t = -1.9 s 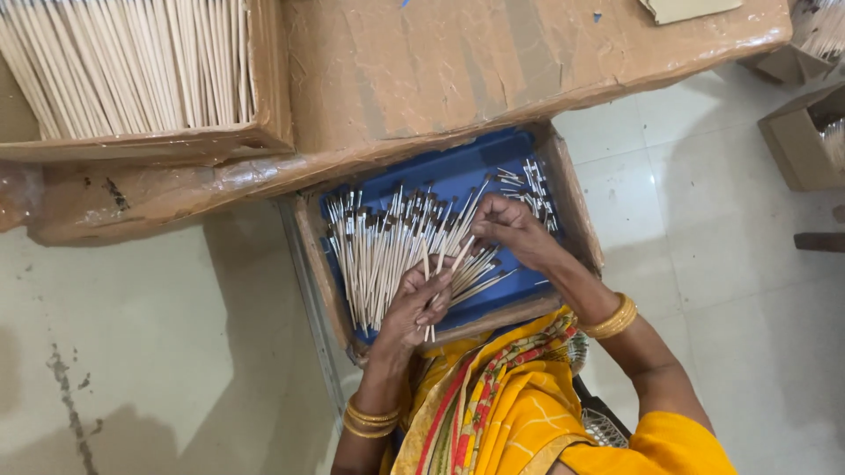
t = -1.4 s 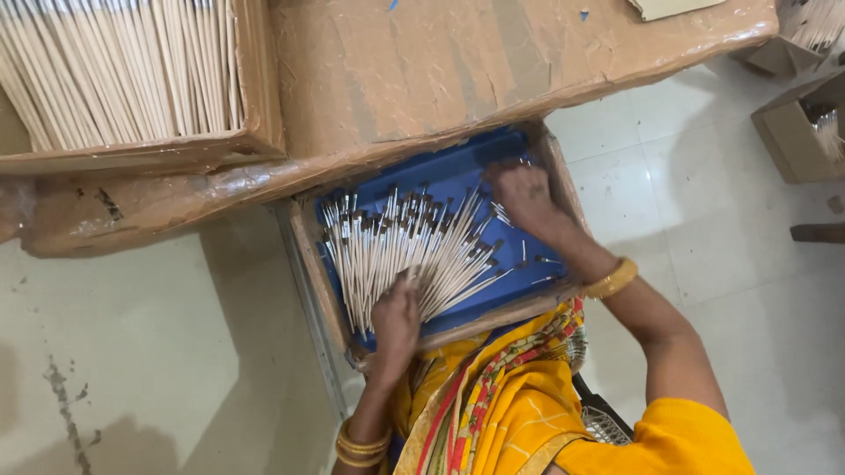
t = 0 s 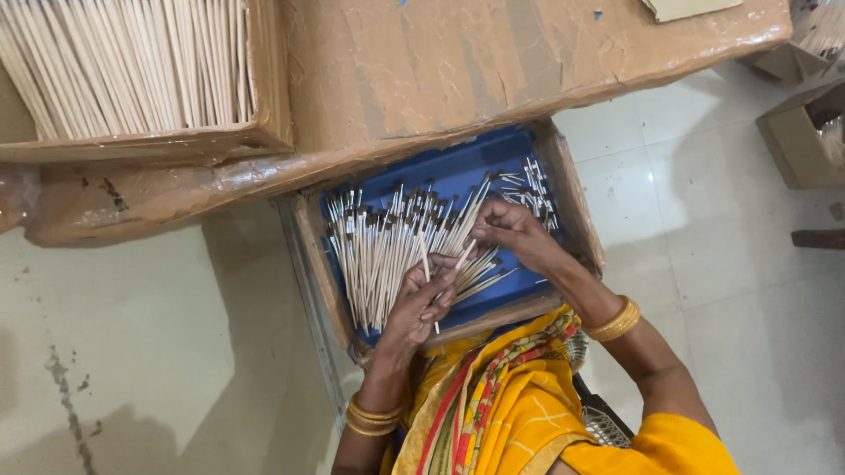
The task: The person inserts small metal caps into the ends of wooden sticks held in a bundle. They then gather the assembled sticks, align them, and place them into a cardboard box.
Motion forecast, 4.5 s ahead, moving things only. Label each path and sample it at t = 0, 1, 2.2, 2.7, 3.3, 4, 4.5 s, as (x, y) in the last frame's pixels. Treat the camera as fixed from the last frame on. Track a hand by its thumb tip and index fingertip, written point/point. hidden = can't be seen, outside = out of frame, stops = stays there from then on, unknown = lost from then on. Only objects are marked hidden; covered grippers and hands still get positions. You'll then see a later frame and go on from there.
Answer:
bundle of wooden paintbrushes with metal caps: (396, 257) (396, 257) (394, 255) (394, 249) (405, 250) (425, 246) (434, 207)
left hand: (448, 273)/(455, 266) (439, 278)/(451, 269) (449, 266)/(453, 233) (398, 271)/(350, 245) (419, 242)/(341, 223) (439, 271)/(420, 233) (450, 249)/(404, 196)
right hand: (480, 231)/(478, 231) (482, 214)/(480, 217) (508, 200)/(504, 182) (428, 240)/(421, 200) (472, 299)/(473, 271) (427, 255)/(426, 239) (435, 242)/(430, 217)

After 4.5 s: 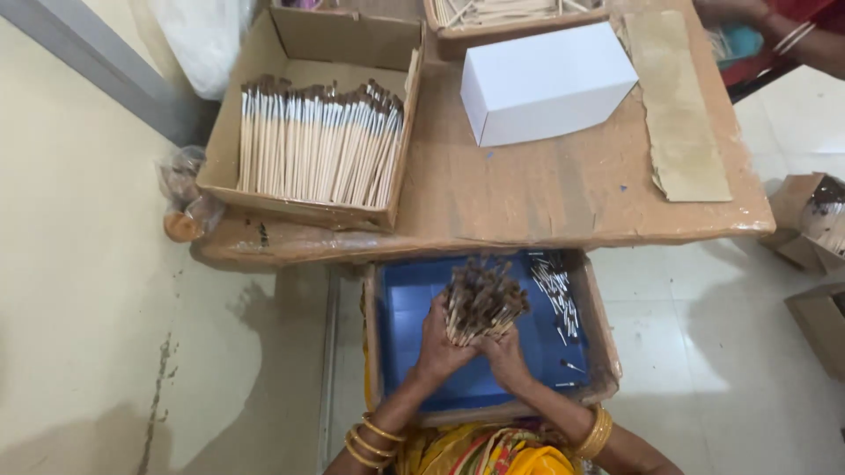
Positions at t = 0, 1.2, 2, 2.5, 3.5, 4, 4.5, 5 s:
bundle of wooden paintbrushes with metal caps: (481, 303) (472, 280) (318, 137) (315, 134) (284, 149) stops
bundle of plain wooden sticks: hidden (381, 15) (381, 15) (381, 15) outside outside (494, 2) (534, 89)
left hand: (492, 341)/(458, 289) (436, 312)/(431, 256) (315, 157)/(286, 147) (267, 125)/(253, 120) unknown
right hand: (474, 338)/(473, 315) (432, 288)/(428, 251) (310, 145)/(355, 122) (321, 167)/(309, 129) (503, 34)/outside outside (502, 32)/(505, 31) (505, 115)/(514, 96)

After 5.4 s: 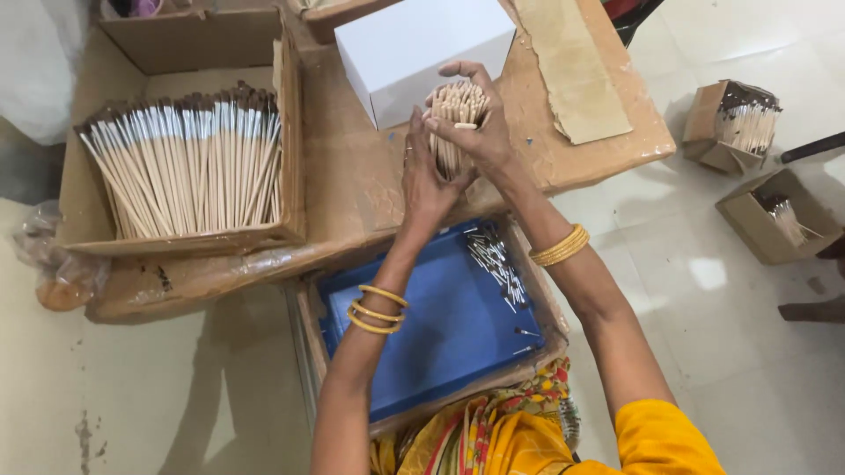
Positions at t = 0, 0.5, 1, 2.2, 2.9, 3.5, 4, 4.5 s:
bundle of plain wooden sticks: (454, 125) (434, 210) (412, 318) (410, 327) (423, 333) (417, 335) stops
left hand: (476, 167)/(410, 108) (465, 231)/(457, 209) (434, 319)/(432, 309) (433, 336)/(432, 319) (443, 340)/(442, 321) (436, 335)/(433, 322) stops
right hand: (430, 121)/(445, 73) (497, 134)/(466, 129) (444, 320)/(442, 305) (506, 343)/(517, 340) (454, 322)/(449, 313) (459, 357)/(434, 347) (457, 354)/(435, 346) (458, 349)/(434, 346)

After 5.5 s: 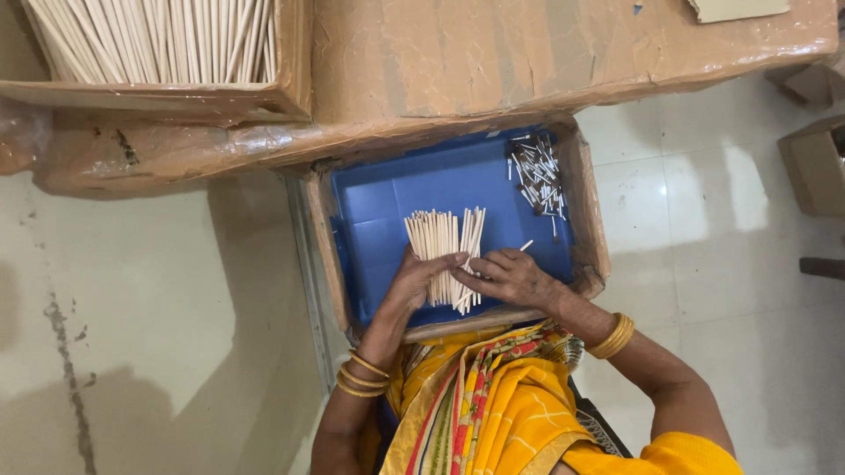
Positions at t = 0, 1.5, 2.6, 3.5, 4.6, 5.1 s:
right hand: (481, 275)/(456, 270) (481, 277)/(455, 274) (470, 291)/(454, 279) (467, 300)/(461, 276) (484, 262)/(484, 257) (475, 294)/(460, 284)

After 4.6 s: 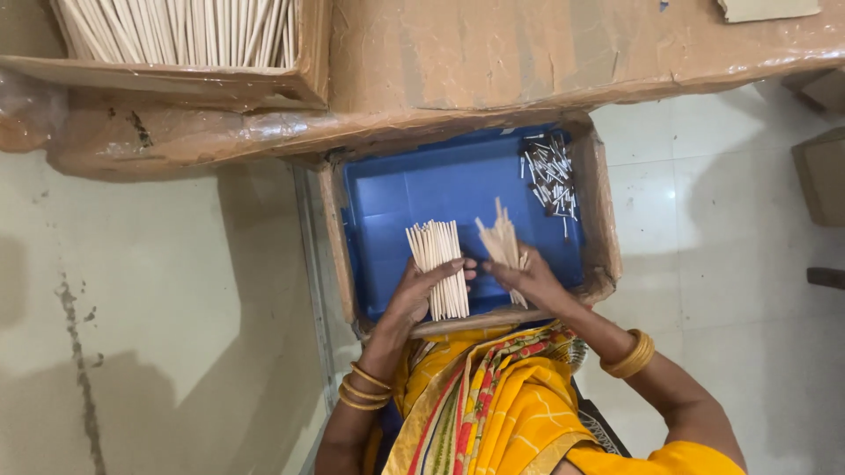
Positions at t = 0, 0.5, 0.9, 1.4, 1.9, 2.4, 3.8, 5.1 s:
left hand: (457, 264)/(461, 254) (458, 262)/(461, 251) (469, 271)/(465, 254) (458, 268)/(462, 251) (459, 264)/(460, 250) (453, 269)/(463, 250) (457, 273)/(465, 250) (449, 281)/(464, 256)
right hand: (492, 264)/(491, 259) (482, 296)/(467, 285) (469, 256)/(471, 255) (498, 271)/(500, 266) (479, 277)/(477, 266) (500, 248)/(496, 239) (484, 258)/(481, 240) (485, 282)/(480, 261)

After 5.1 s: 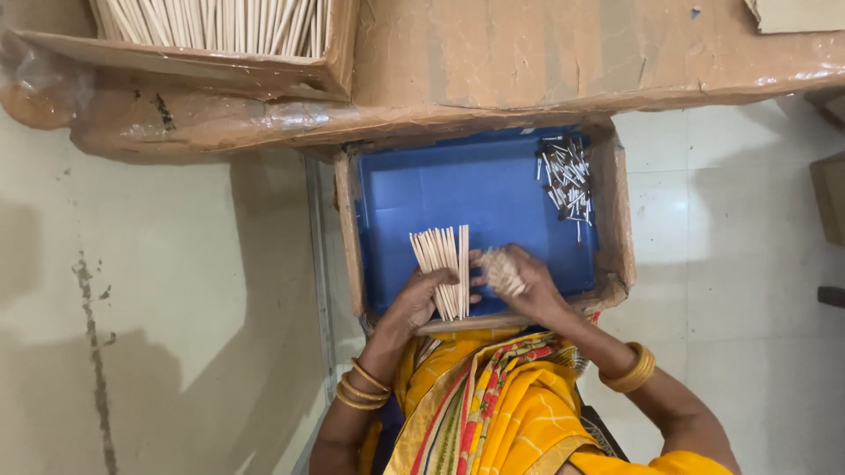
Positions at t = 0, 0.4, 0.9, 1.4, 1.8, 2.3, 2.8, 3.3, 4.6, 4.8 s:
bundle of plain wooden sticks: (449, 272) (456, 278) (467, 259) (469, 262) (471, 260) (482, 266) (463, 281) (475, 263) (467, 280) (470, 279)
right hand: (493, 281)/(488, 260) (493, 292)/(472, 278) (471, 264)/(470, 250) (474, 259)/(472, 246) (468, 259)/(468, 242) (505, 272)/(502, 256) (477, 288)/(476, 265) (487, 266)/(487, 244) (477, 298)/(469, 271) (486, 287)/(468, 274)

